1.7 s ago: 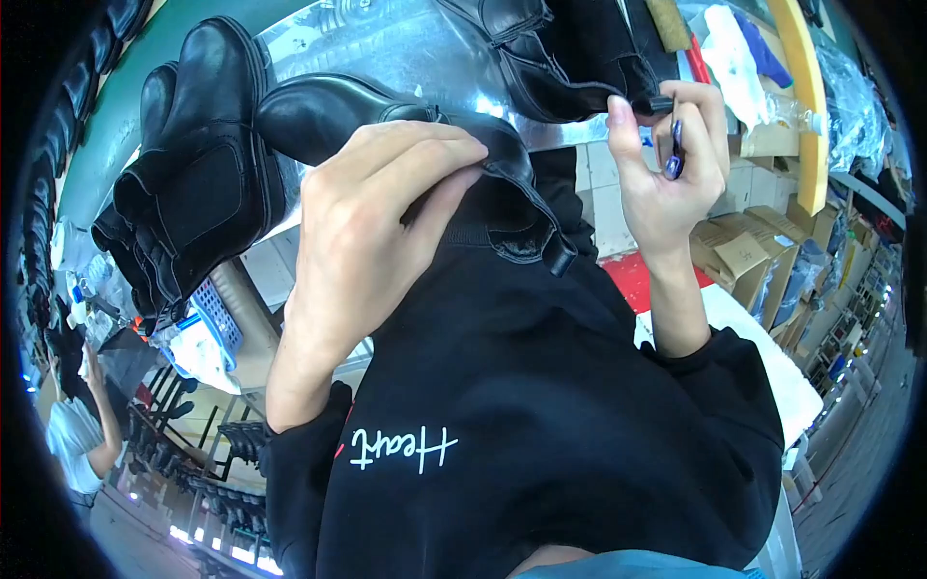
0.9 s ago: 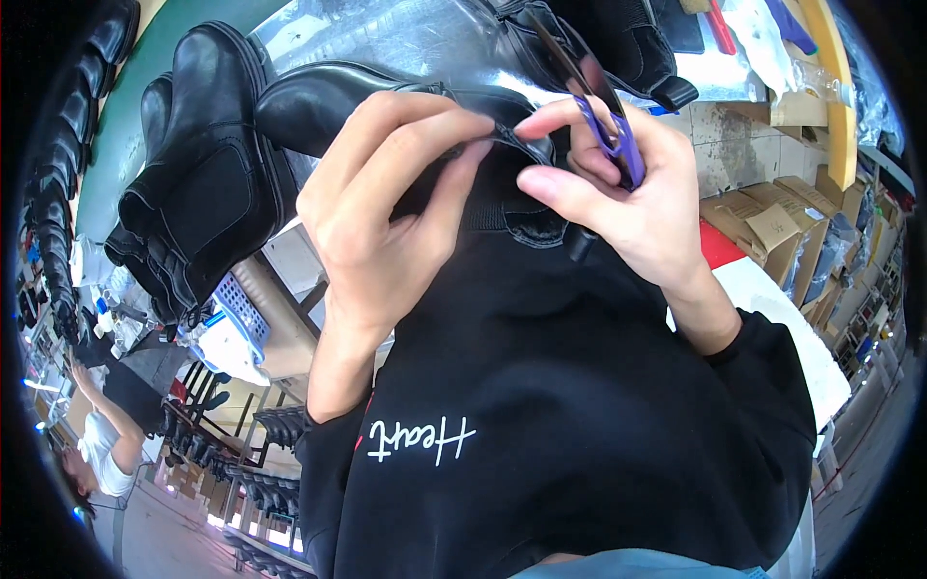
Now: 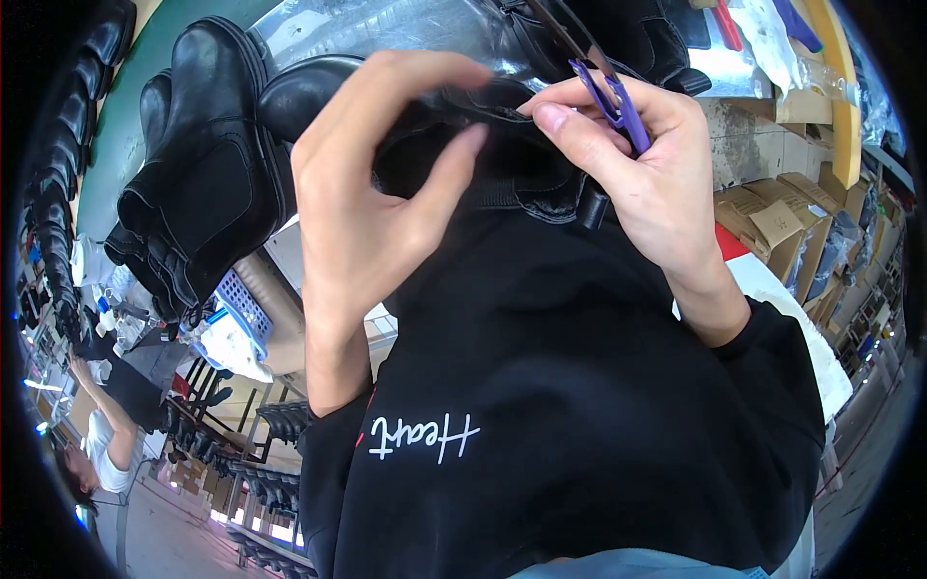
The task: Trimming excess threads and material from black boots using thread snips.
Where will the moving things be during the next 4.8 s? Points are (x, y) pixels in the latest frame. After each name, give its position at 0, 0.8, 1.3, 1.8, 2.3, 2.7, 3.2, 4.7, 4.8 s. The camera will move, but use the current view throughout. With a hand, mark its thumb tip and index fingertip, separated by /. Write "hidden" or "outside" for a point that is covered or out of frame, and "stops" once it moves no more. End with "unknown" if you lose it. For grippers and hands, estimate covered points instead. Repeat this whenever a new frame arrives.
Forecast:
purple thread snips: (597, 80) (608, 92) (591, 110) (626, 136) (607, 145) (603, 136) (605, 166) (626, 120) (619, 114)
black leather ankle boot: (442, 138) (439, 147) (442, 153) (443, 156) (445, 151) (448, 151) (449, 146) (460, 138) (457, 139)
left hand: (464, 133)/(482, 87) (393, 167)/(411, 108) (468, 208)/(499, 167) (477, 193)/(481, 169) (482, 197)/(511, 165) (485, 179)/(503, 158) (474, 154)/(491, 128) (492, 118)/(508, 93) (497, 114)/(510, 90)
right hand: (547, 120)/(534, 112) (552, 125)/(530, 127) (528, 152)/(519, 139) (568, 161)/(554, 147) (541, 189)/(526, 165) (602, 179)/(553, 154) (602, 191)/(579, 150) (658, 144)/(619, 87) (657, 138)/(610, 92)

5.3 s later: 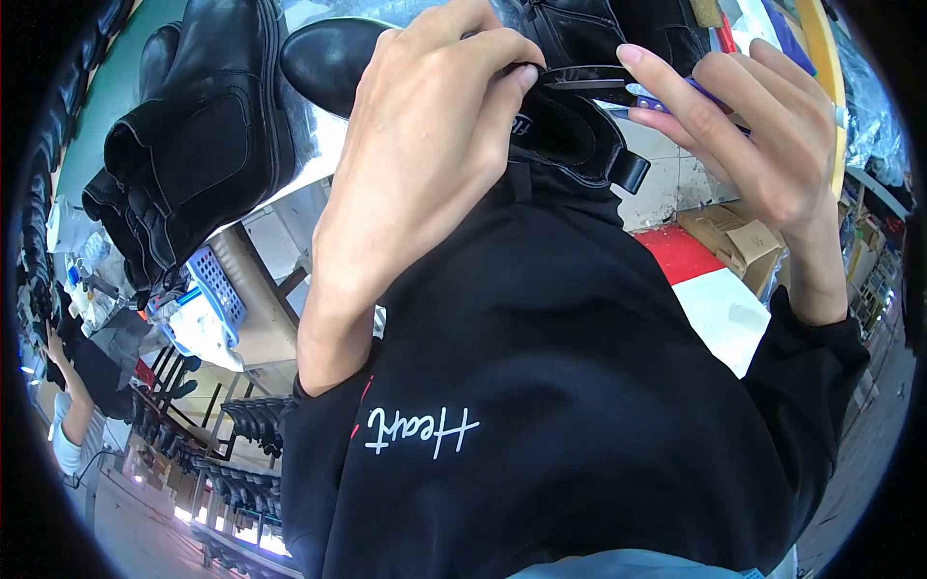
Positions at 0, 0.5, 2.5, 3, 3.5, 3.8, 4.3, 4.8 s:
purple thread snips: (634, 90) (613, 87) (639, 87) (632, 85) (620, 87) (639, 94) (617, 90) (775, 54)
left hand: (525, 76)/(528, 63) (525, 76)/(525, 64) (513, 75)/(516, 59) (515, 74)/(514, 60) (516, 76)/(516, 61) (512, 73)/(516, 60) (516, 76)/(520, 61) (506, 107)/(526, 77)
right hand: (663, 120)/(626, 63) (657, 112)/(624, 71) (660, 111)/(637, 60) (660, 105)/(631, 59) (656, 111)/(635, 69) (670, 120)/(647, 70) (659, 111)/(633, 65) (761, 64)/(790, 23)

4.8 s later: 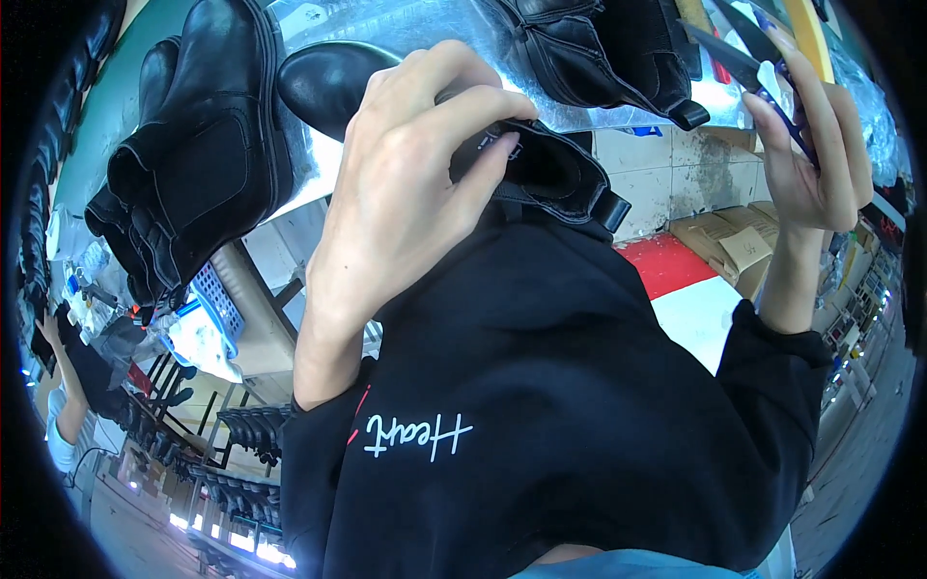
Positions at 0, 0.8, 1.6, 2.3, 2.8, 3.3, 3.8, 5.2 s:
purple thread snips: (765, 80) (642, 40) (610, 68) (613, 21) (618, 30) (624, 39) stops
black leather ankle boot: (463, 133) (490, 109) (512, 96) (460, 115) (417, 113) (444, 60) (440, 47) (462, 100)
black leather ankle boot: (601, 51) (601, 51) (601, 51) (601, 51) outside outside outside (582, 1)
left hand: (498, 140)/(518, 111) (513, 123)/(526, 94) (567, 21)/(508, 17) (560, 35)/(521, 41) (493, 176)/(467, 78) (504, 80)/(485, 68) (479, 57)/(493, 30) (333, 149)/(379, 125)
right hand: (750, 89)/(781, 49) (652, 50)/(632, 40) (632, 62)/(615, 60) (610, 35)/(629, 16) (622, 44)/(634, 20) (563, 107)/(612, 54) (587, 91)/(616, 89) (491, 204)/(513, 116)

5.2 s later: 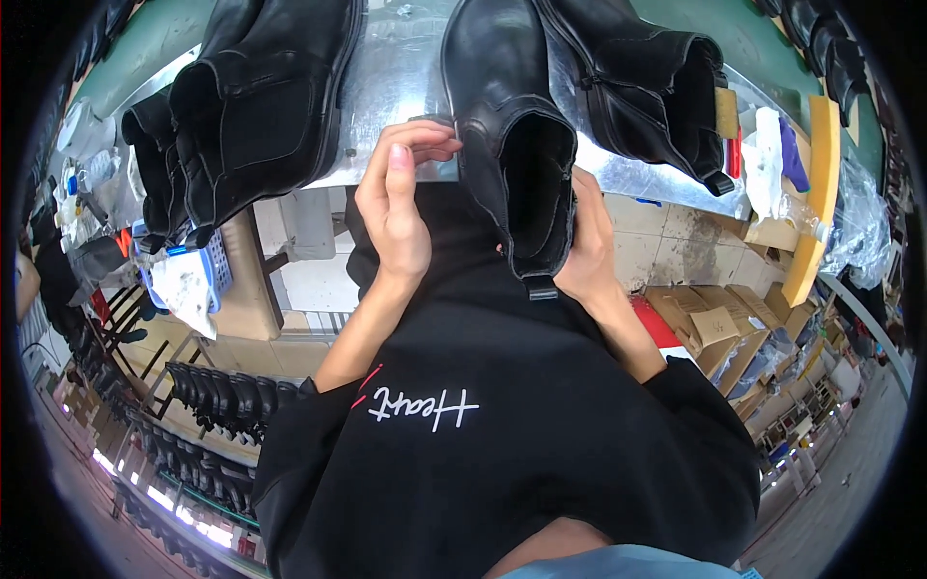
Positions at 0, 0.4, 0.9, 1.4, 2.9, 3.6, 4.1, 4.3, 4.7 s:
black leather ankle boot: (514, 138) (514, 137) (510, 141) (511, 76) (605, 17) hidden outside stops
black leather ankle boot: (637, 84) (637, 84) (649, 90) (606, 83) outside hidden outside stops
left hand: (401, 145)/(444, 137) (440, 179)/(444, 165) (493, 234)/(460, 145) (520, 190)/(463, 94) (444, 33)/(434, 39) (448, 46)/(435, 50) (442, 54)/(430, 56) stops
right hand: (511, 234)/(556, 165) (600, 201)/(627, 175) (616, 141)/(627, 141) (603, 194)/(619, 165) outside unknown

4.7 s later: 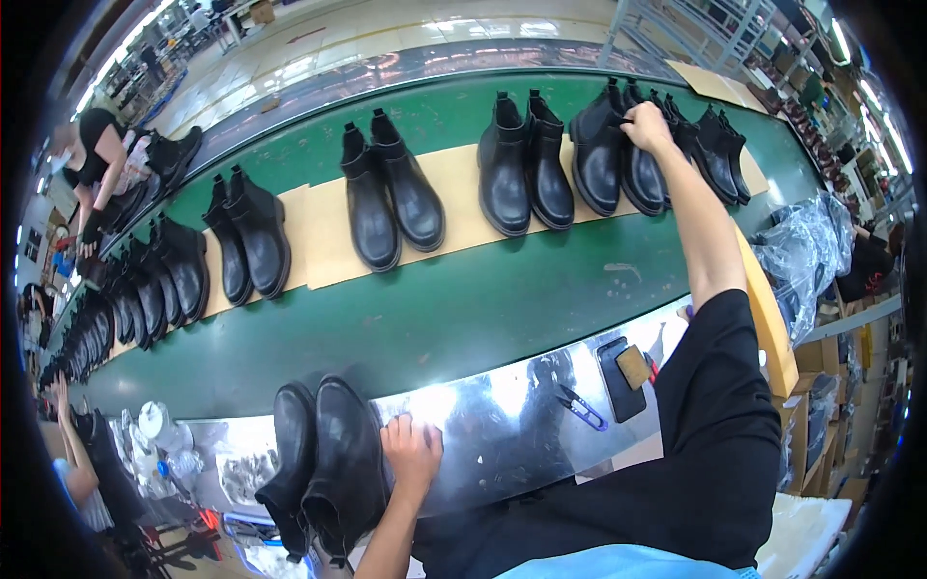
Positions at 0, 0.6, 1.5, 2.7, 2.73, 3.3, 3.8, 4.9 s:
purple thread snips: (582, 408) (582, 408) hidden (583, 417) (584, 417) (596, 411) (608, 399) (518, 515)
black leather ankle boot: (643, 159) (626, 404) (443, 466) (454, 426) (453, 426) (456, 433) (450, 489) (448, 490)
black leather ankle boot: (598, 151) (562, 276) (510, 455) (533, 451) stops
left hand: (431, 427)/(424, 431) (437, 411)/(425, 414) (477, 502)/(423, 472) (473, 482)/(433, 457) (472, 482)/(432, 457) (475, 476)/(427, 450) (483, 522)/(439, 520) (458, 518)/(453, 504)
right hand: (625, 128)/(625, 119) (651, 203)/(636, 190) (545, 452)/(524, 452) (578, 416)/(582, 402) (579, 415)/(584, 401) (592, 411)/(600, 395) (601, 407)/(610, 388) (473, 521)/(496, 520)

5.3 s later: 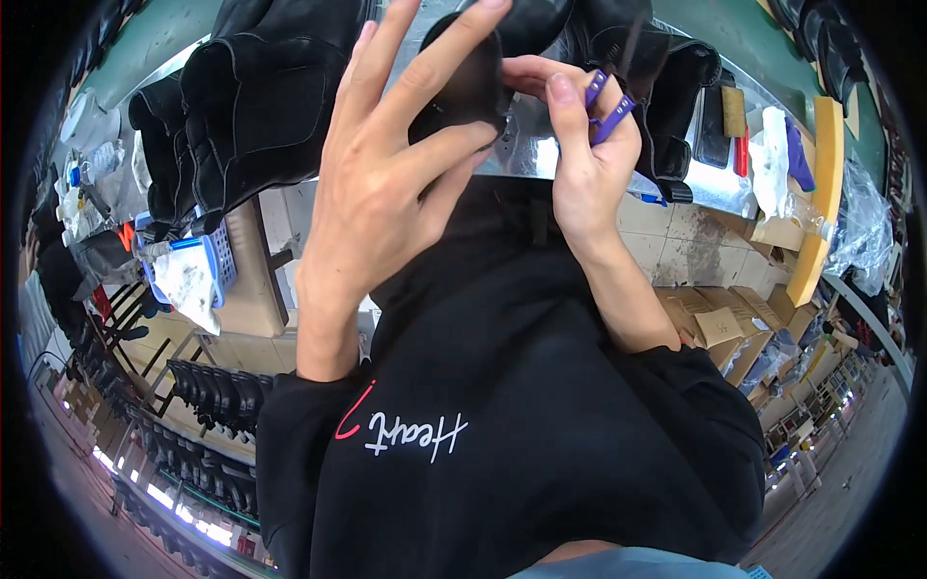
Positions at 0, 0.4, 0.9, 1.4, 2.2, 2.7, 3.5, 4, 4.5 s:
purple thread snips: (614, 93) (599, 154) (507, 120) (499, 102) (498, 102) (517, 96) (523, 146) (581, 183) (589, 199)
black leather ankle boot: (471, 72) (476, 71) (442, 79) (431, 72) (431, 74) (433, 71) (443, 78) (473, 83) (472, 91)
left hand: (474, 152)/(493, 131) (457, 127)/(470, 109) (416, 115)/(428, 89) (413, 115)/(419, 90) (418, 118)/(423, 92) (421, 116)/(424, 93) (436, 134)/(454, 118) (486, 158)/(503, 140) (485, 159)/(504, 155)
right hand: (553, 80)/(538, 71) (554, 124)/(543, 120) (483, 140)/(510, 80) (479, 114)/(500, 68) (480, 114)/(491, 74) (495, 121)/(523, 65) (518, 165)/(516, 116) (563, 207)/(578, 151) (569, 219)/(585, 163)

